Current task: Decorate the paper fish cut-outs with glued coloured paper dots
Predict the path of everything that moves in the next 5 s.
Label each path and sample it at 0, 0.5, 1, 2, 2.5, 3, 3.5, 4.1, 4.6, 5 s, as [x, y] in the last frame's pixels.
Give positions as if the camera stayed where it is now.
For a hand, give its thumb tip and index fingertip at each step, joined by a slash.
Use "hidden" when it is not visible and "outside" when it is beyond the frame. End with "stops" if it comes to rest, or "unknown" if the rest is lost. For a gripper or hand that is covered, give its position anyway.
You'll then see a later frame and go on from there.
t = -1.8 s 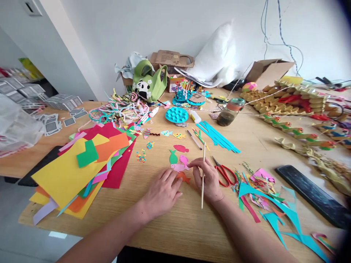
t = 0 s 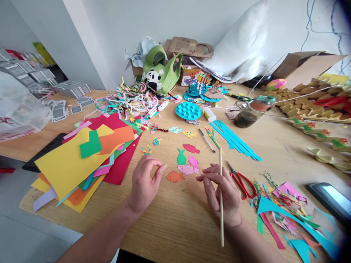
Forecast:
wooden stick: [222, 197] [219, 197] [200, 196] [209, 198] [219, 182] [205, 161] [199, 164] stops
left hand: [163, 165]/[162, 168] [138, 157]/[149, 160] [156, 164]/[165, 165] [159, 162]/[166, 162] [174, 185]/[169, 197] [176, 194]/[174, 194] [174, 189]/[169, 196] stops
right hand: [204, 180]/[200, 180] [202, 180]/[198, 181] [190, 187]/[180, 182] [199, 183]/[193, 163] [195, 177]/[188, 175] [182, 171]/[179, 176] [180, 172]/[177, 177] [180, 171]/[177, 177] [180, 171]/[177, 176] [180, 169]/[176, 174]

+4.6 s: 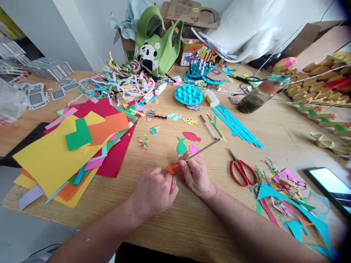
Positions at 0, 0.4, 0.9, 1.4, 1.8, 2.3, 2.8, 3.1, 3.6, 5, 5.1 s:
wooden stick: [198, 153] [201, 153] [199, 155] [211, 156] [221, 165] [229, 168] [227, 162] [227, 160] [228, 164] [220, 153] [218, 153]
left hand: [172, 178]/[168, 185] [172, 178]/[168, 185] [172, 179]/[168, 186] [171, 179]/[168, 184] [170, 176]/[167, 182] [124, 180]/[132, 165] [134, 191]/[143, 177] [129, 193]/[135, 182] [169, 195]/[167, 175] [196, 166]/[187, 159] [195, 164]/[186, 160]
right hand: [181, 161]/[177, 167] [181, 160]/[176, 165] [179, 163]/[175, 169] [184, 161]/[178, 164] [187, 162]/[180, 160] [196, 157]/[186, 154] [196, 156]/[186, 154] [197, 155]/[187, 153] [198, 153]/[189, 150] [215, 137]/[206, 136] [212, 137]/[204, 136]

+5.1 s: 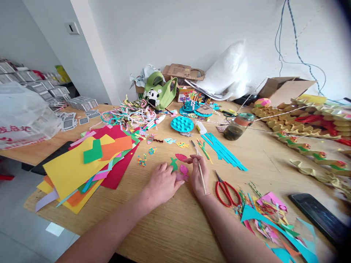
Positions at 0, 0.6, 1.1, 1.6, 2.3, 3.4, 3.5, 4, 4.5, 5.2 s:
wooden stick: [201, 171] [193, 173] [194, 173] [198, 170] [199, 171] [199, 170] [193, 166] [190, 162] [189, 162] [194, 160]
left hand: [182, 181]/[176, 177] [171, 171]/[172, 167] [169, 172]/[172, 170] [172, 174]/[174, 172] [175, 180]/[175, 180] [165, 169]/[168, 169] [166, 170]/[168, 171] [164, 178]/[169, 168] [159, 183]/[166, 173] [159, 177]/[171, 179]
right hand: [195, 158]/[190, 157] [186, 161]/[184, 159] [188, 160]/[187, 158] [192, 159]/[191, 157] [193, 159]/[192, 157] [189, 157]/[188, 155] [184, 159]/[184, 157] [185, 161]/[183, 156] [186, 161]/[183, 155] [190, 157]/[187, 153]

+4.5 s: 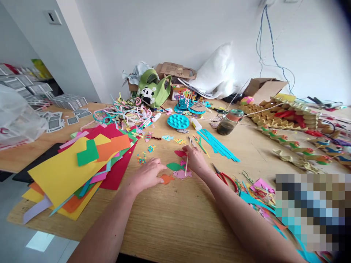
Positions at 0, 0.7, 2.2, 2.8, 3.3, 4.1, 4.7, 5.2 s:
wooden stick: [188, 158] [193, 155] [200, 153] [199, 153] [197, 155] [194, 168] [182, 171] [184, 169]
orange paper fish: [166, 179] [167, 176] [169, 176] [169, 176] [175, 176] [175, 176] [175, 176] [177, 174]
red paper fish: [180, 153] [183, 151] [189, 146] [189, 145] [184, 147] [166, 165] [160, 177] [159, 179]
left hand: [161, 180]/[168, 169] [161, 174]/[173, 175] [170, 177]/[174, 172] [170, 178]/[169, 172] [174, 170]/[169, 164] [162, 162]/[162, 155] [157, 175]/[159, 169] [154, 177]/[158, 172]
right hand: [185, 157]/[182, 151] [189, 153]/[186, 148] [193, 150]/[194, 144] [193, 149]/[194, 144] [188, 149]/[189, 145] [176, 156]/[176, 155] [175, 176]/[170, 165] [176, 175]/[171, 164]

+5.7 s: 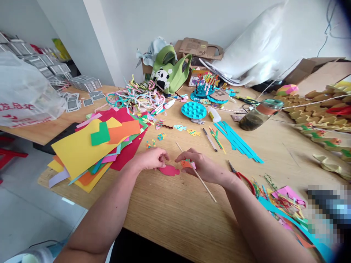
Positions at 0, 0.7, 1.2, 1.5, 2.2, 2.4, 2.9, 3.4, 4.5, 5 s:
wooden stick: [196, 172] [196, 183] [195, 182] [194, 183] [223, 161] [237, 153] [251, 140] [219, 103] [246, 101] [262, 114]
red paper fish: [168, 170] [167, 169] [169, 168] [169, 169] [169, 163] stops
left hand: [165, 166]/[168, 162] [162, 165]/[167, 161] [163, 166]/[169, 167] [162, 178]/[166, 181] [166, 180]/[167, 171] [167, 177]/[166, 171] [171, 174]/[169, 171] [172, 174]/[170, 172] [169, 174]/[171, 169] [169, 173]/[170, 170]
right hand: [184, 169]/[176, 163] [184, 180]/[176, 178] [183, 179]/[176, 178] [183, 179]/[176, 177] [201, 140]/[197, 143] [214, 132]/[211, 135] [219, 128]/[206, 131] [200, 105]/[191, 118] [226, 78]/[215, 82] [237, 99]/[237, 104]

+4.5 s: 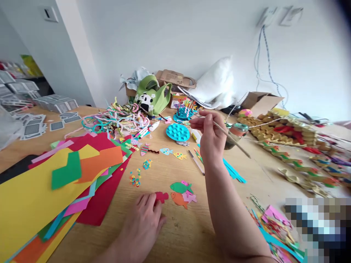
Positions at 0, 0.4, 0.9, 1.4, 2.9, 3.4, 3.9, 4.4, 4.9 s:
wooden stick: [227, 134] [239, 143] [197, 139] hidden [189, 190] [178, 192] stops
white glue bottle with yellow label: [196, 135] [196, 135] [196, 134] hidden [171, 183] [165, 185] [163, 184] [163, 185] [165, 183]
left hand: [158, 213]/[160, 206] [158, 212]/[159, 206] [159, 213]/[160, 209] [162, 219]/[156, 214] [158, 223]/[156, 213] [157, 223]/[159, 209] [157, 222]/[158, 207] [157, 223]/[159, 208] [157, 223]/[158, 210]
right hand: [207, 113]/[198, 115] [217, 129]/[217, 132] [194, 137]/[200, 132] unknown

